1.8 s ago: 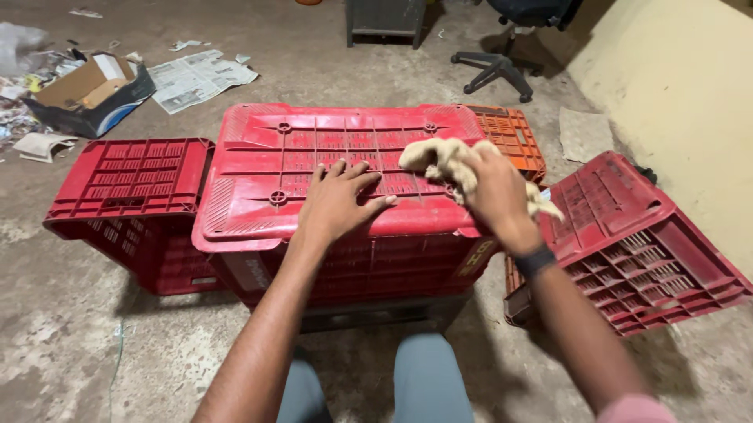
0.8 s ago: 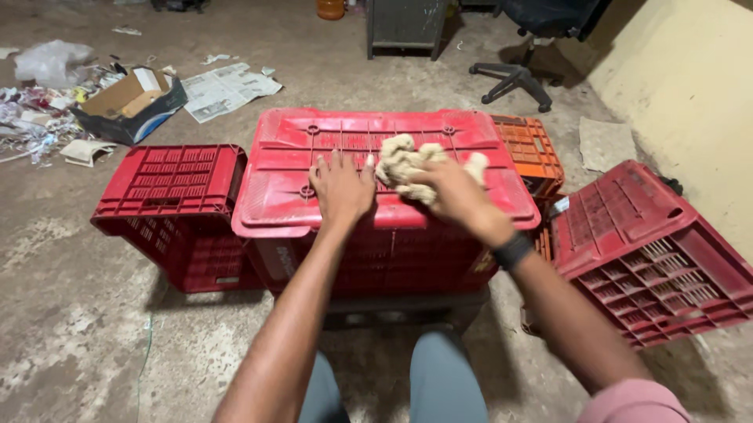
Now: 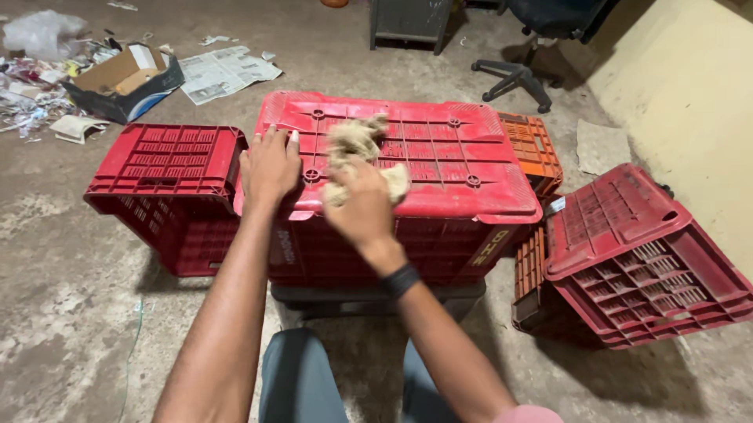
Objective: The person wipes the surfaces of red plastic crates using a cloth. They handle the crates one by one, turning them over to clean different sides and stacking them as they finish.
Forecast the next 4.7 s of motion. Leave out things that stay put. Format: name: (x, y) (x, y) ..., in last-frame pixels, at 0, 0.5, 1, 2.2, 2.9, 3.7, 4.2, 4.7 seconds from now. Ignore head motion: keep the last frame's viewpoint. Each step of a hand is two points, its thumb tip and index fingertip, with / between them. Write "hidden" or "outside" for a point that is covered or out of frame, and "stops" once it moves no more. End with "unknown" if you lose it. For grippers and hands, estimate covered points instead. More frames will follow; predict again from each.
beige cloth: (359, 155) (457, 161) (299, 161) (265, 101) (386, 90) (487, 115) (487, 157) (478, 107)
left hand: (295, 140)/(284, 129) (294, 136)/(285, 135) (255, 108)/(278, 128) (268, 120)/(233, 117) (283, 119)/(253, 123) (299, 150)/(270, 138) (344, 147)/(328, 138) (426, 178)/(412, 150)
right hand: (326, 188)/(329, 172) (482, 190)/(481, 166) (281, 214)/(277, 183) (262, 113)/(245, 104) (373, 94)/(371, 86) (505, 123)/(493, 108) (503, 205)/(500, 177) (501, 106)/(499, 93)

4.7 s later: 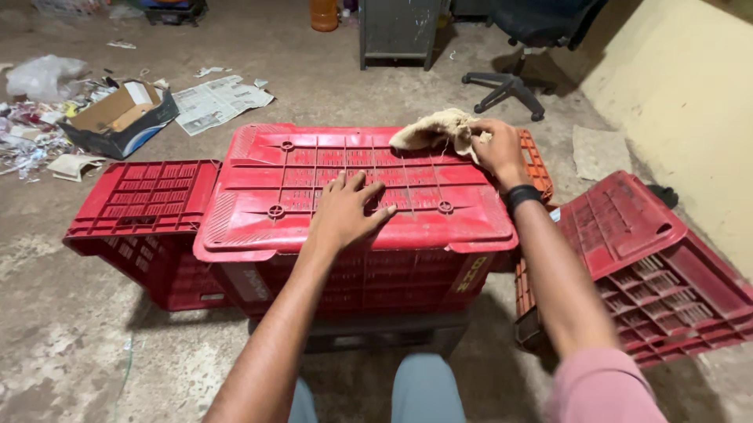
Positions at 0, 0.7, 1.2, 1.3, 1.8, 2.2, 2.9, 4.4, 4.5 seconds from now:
beige cloth: (445, 133) (438, 193) (430, 192) (417, 191) (219, 200) (219, 143) (222, 146) (360, 139) (379, 127)
left hand: (392, 210)/(378, 181) (384, 197)/(380, 179) (261, 194)/(253, 168) (249, 190)/(241, 167) (159, 166)/(239, 160) (203, 179)/(190, 165) (232, 190)/(205, 184) (321, 183)/(318, 166) (319, 184)/(318, 167)
right hand: (468, 131)/(465, 118) (438, 230)/(431, 211) (452, 217)/(463, 199) (444, 218)/(449, 191) (219, 250)/(201, 214) (225, 156)/(209, 144) (233, 146)/(213, 141) (391, 154)/(368, 139) (413, 144)/(396, 132)

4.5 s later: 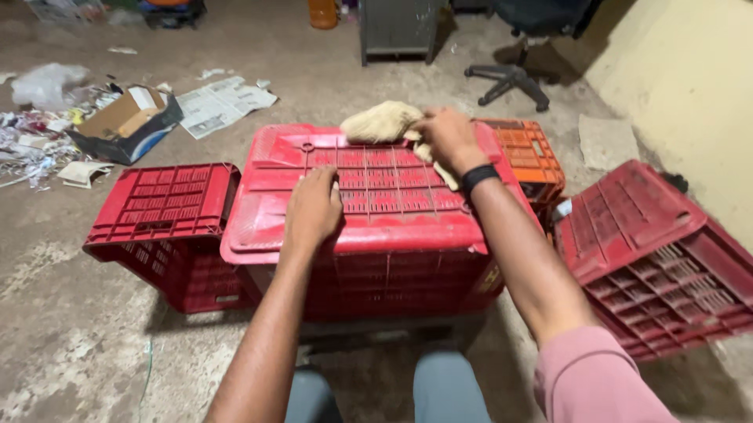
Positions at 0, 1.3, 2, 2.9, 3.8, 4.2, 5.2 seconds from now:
beige cloth: (391, 126) (484, 133) (509, 193) (482, 204) (237, 148) (242, 133) (433, 211)
left hand: (334, 185)/(332, 168) (379, 222)/(349, 183) (341, 195)/(341, 178) (244, 177)/(246, 166) (254, 182)/(222, 155) (233, 179)/(210, 163) (227, 173)/(235, 182)
right hand: (426, 141)/(408, 130) (500, 129)/(488, 112) (536, 236)/(521, 207) (517, 238)/(507, 217) (256, 166)/(242, 157) (253, 138)/(247, 137) (434, 248)/(418, 218)

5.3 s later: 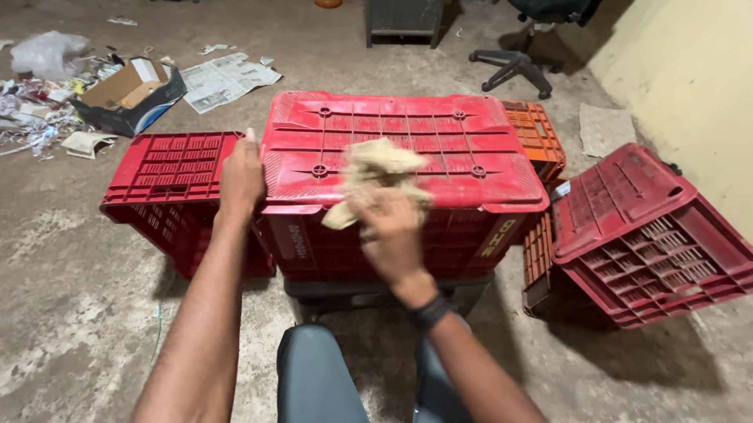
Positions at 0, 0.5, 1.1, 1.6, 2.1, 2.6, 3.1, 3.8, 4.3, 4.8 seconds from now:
large red plastic crate with lettering: (394, 182) (391, 185) (391, 201) (389, 199) (387, 197) (383, 196) (385, 197) (387, 199) stops
beige cloth: (380, 176) (538, 166) (562, 232) (572, 160) (537, 118) (505, 125) (526, 141) (483, 94) (538, 179) (523, 182)
left hand: (247, 130)/(256, 146) (248, 224)/(279, 216) (233, 194)/(244, 209) (253, 129)/(232, 177) (387, 132)/(359, 114) (448, 226)/(458, 159) (452, 208)/(454, 157) (455, 209)/(451, 157) (440, 200)/(451, 160) (455, 203)/(449, 139)
right hand: (377, 228)/(354, 198) (571, 207)/(571, 179) (566, 217)/(563, 209) (580, 149)/(576, 136) (511, 170)/(517, 128) (494, 129)/(493, 88) (529, 180)/(514, 146) (497, 111)/(490, 72) (556, 196)/(533, 164) (468, 201)/(449, 169)

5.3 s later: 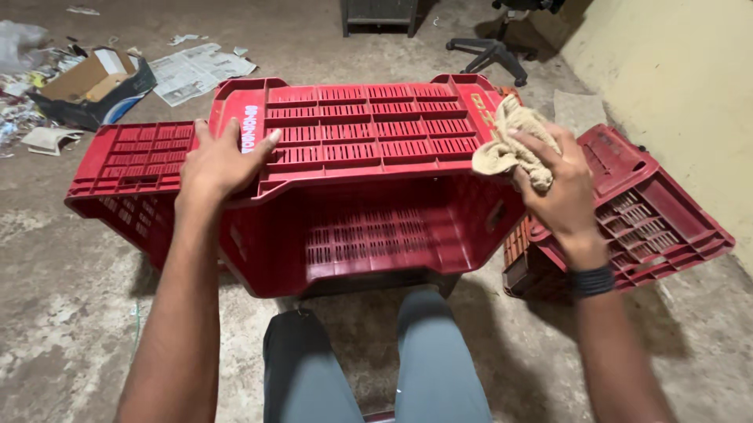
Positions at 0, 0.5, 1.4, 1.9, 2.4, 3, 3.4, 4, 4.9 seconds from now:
large red plastic crate with lettering: (367, 179) (378, 181) (380, 178) (367, 178) (381, 177) (376, 177) (385, 176) (377, 178) (378, 177)
beige cloth: (518, 143) (321, 145) (330, 150) (492, 146) (320, 155) (466, 138) (273, 149) (302, 83) (348, 129)
left hand: (276, 135)/(228, 114) (262, 136)/(230, 117) (246, 113)/(224, 123) (244, 113)/(229, 129) (227, 97)/(227, 112) (204, 91)/(228, 122) (150, 95)/(215, 100) (162, 101)/(221, 88) (192, 94)/(226, 98)
right hand: (514, 172)/(515, 130) (305, 177)/(277, 156) (310, 198)/(286, 182) (492, 192)/(468, 161) (292, 210)/(258, 190) (451, 182)/(428, 146) (267, 214)/(218, 186) (254, 110)/(229, 102) (354, 173)/(301, 146)

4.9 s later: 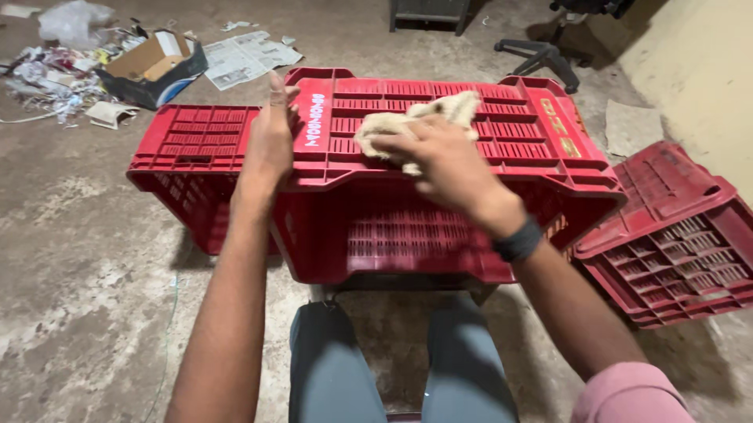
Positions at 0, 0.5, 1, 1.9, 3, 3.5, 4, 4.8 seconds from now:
large red plastic crate with lettering: (438, 179) (435, 176) (435, 173) (438, 177) (433, 176) (426, 175) (440, 173) (417, 177)
beige cloth: (418, 127) (502, 111) (345, 117) (392, 123) (379, 112) (533, 127) (326, 102) (523, 103)
left hand: (270, 82)/(294, 87) (310, 91)/(310, 87) (234, 84)/(272, 69) (268, 90)/(289, 93) (330, 135)/(308, 98) (368, 138)/(339, 119) (318, 99)/(312, 94) (342, 94)/(319, 93)
right hand: (416, 173)/(369, 141) (493, 146)/(485, 102) (319, 164)/(278, 149) (442, 161)/(403, 155) (351, 139)/(352, 110) (524, 151)/(522, 117) (321, 120)/(315, 84) (525, 96)/(526, 77)

